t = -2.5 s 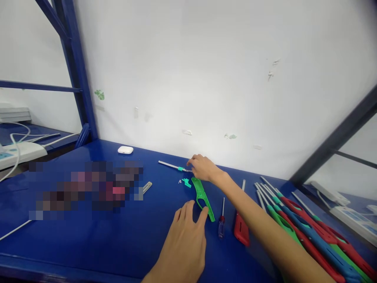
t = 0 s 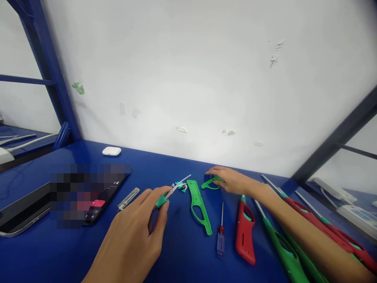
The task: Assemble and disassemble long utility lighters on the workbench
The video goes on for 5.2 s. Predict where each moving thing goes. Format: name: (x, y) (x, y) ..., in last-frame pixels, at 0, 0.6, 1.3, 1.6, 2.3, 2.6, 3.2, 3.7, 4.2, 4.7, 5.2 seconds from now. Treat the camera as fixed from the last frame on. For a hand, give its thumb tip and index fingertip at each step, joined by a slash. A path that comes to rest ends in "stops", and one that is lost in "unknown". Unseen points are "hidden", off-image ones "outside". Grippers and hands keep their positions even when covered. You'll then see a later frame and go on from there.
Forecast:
green lighter casing half (base): (212, 183) (210, 213) (187, 264) (191, 269) (196, 275) stops
metal lighter nozzle with teal collar and wires: (162, 200) (160, 210) (171, 239) (168, 248) (160, 274) (159, 274) (152, 269) (152, 271) (161, 270) (150, 275) (155, 275)
left hand: (166, 201)/(171, 189) (165, 214)/(164, 199) (163, 239)/(168, 225) unknown
right hand: (210, 183)/(207, 175) (214, 203)/(210, 209) (206, 255)/(189, 254) (212, 256)/(192, 254) (212, 255)/(195, 229) (211, 255)/(195, 227) (218, 263)/(194, 233) (217, 268)/(193, 235) (220, 268)/(194, 236) (219, 268)/(194, 238) (221, 272)/(195, 239)

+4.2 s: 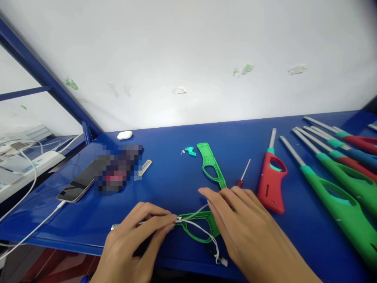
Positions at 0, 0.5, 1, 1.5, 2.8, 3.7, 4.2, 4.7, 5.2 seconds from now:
metal lighter nozzle with teal collar and wires: (171, 220) (162, 225) (166, 224) (163, 222) (160, 220) (163, 215) (164, 216) (172, 226) (172, 226)
left hand: (167, 223)/(178, 221) (168, 222)/(173, 227) (174, 220)/(179, 234) (166, 221)/(181, 227) (165, 225)/(182, 213) (180, 218)/(200, 215) (181, 217)/(200, 213) (175, 197)/(194, 191) (191, 151)/(193, 150)

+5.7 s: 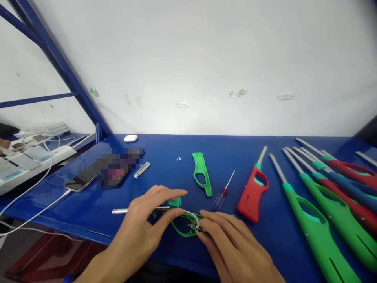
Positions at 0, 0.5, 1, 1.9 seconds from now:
green lighter casing half (base): (188, 223) (190, 225) (191, 226) (194, 231)
teal plastic trigger: (175, 203) (183, 226) (182, 226) (188, 230)
left hand: (177, 203)/(183, 197) (182, 211)/(183, 219) (168, 215)/(185, 220) (176, 215)/(186, 224)
right hand: (207, 231)/(196, 221) (208, 236)/(198, 224) (208, 235)/(198, 227) (212, 235)/(206, 241)

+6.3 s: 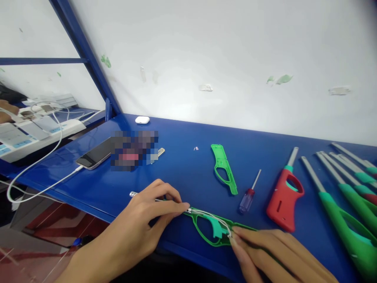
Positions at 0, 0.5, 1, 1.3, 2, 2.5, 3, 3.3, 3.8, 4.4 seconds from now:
green lighter casing half (base): hidden hidden hidden (219, 227) (219, 230) (238, 226) stops
green lighter casing half (cover): (223, 167) (223, 167) (223, 167) (223, 167) (223, 167) (223, 167) (223, 166) (225, 161) (215, 151) (215, 151)
metal lighter nozzle with teal collar and wires: (168, 204) (169, 204) (169, 202) (167, 203) (171, 205) (171, 201) (170, 200) (170, 199) (154, 197) (154, 197)
left hand: (176, 205)/(192, 215) (175, 205)/(193, 216) (174, 206)/(194, 212) (174, 206)/(192, 213) (174, 208)/(197, 214) (177, 204)/(198, 203) (180, 206)/(196, 199) (182, 207)/(196, 199) (162, 179)/(175, 176) (159, 160)/(163, 161)

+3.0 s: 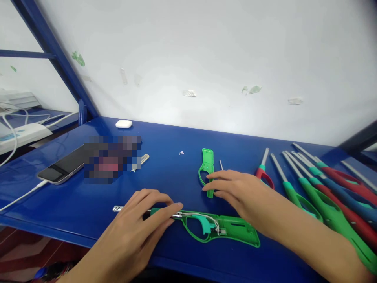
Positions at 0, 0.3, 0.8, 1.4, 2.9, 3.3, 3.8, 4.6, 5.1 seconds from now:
green lighter casing half (cover): (207, 171) (209, 166) (199, 157) stops
metal lighter nozzle with teal collar and wires: (155, 211) (155, 211) (136, 212) stops
clear lighter fuel tank: (141, 162) (141, 162) (141, 162) (147, 168) (183, 197) (212, 191) (202, 192) (203, 198) (203, 199)
small metal valve lever: (182, 153) (182, 153) (182, 153) (183, 153) (236, 185) (233, 192) (230, 196) (225, 204) (224, 203)
left hand: (166, 216)/(182, 206) (168, 217)/(182, 206) (147, 190)/(160, 185) (143, 169)/(147, 169) (192, 172)/(203, 188) (225, 193)/(224, 168) (219, 189)/(223, 193) (220, 198)/(221, 215) (223, 197)/(226, 212)
right hand: (224, 191)/(202, 191) (226, 183)/(202, 181) (220, 162)/(210, 157) (184, 157)/(184, 149) (246, 197)/(235, 190) (232, 186)/(240, 185) (235, 188)/(235, 200) (224, 196)/(235, 208) (222, 194)/(234, 206)

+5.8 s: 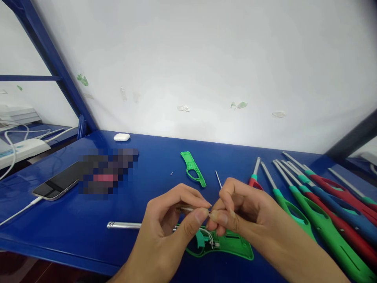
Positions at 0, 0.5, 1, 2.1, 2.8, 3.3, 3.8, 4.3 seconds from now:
clear lighter fuel tank: (193, 209) (191, 209) (191, 210) (190, 211) (175, 193) (183, 192) (189, 190) (197, 196)
small metal valve lever: (211, 214) (211, 211) (210, 214) hidden (198, 201) (202, 192) (207, 184) (212, 195)
left hand: (211, 206)/(213, 218) (206, 204)/(210, 218) (209, 208)/(210, 222) (210, 209)/(209, 227) (187, 185)/(190, 194) (191, 183)/(194, 192) (196, 185)/(202, 184) (205, 190)/(208, 188)
right hand: (209, 203)/(230, 216) (214, 202)/(227, 220) (210, 208)/(222, 222) (199, 213)/(209, 229) (204, 203)/(198, 203) (211, 193)/(202, 198) (215, 184)/(211, 188) (211, 191)/(216, 196)

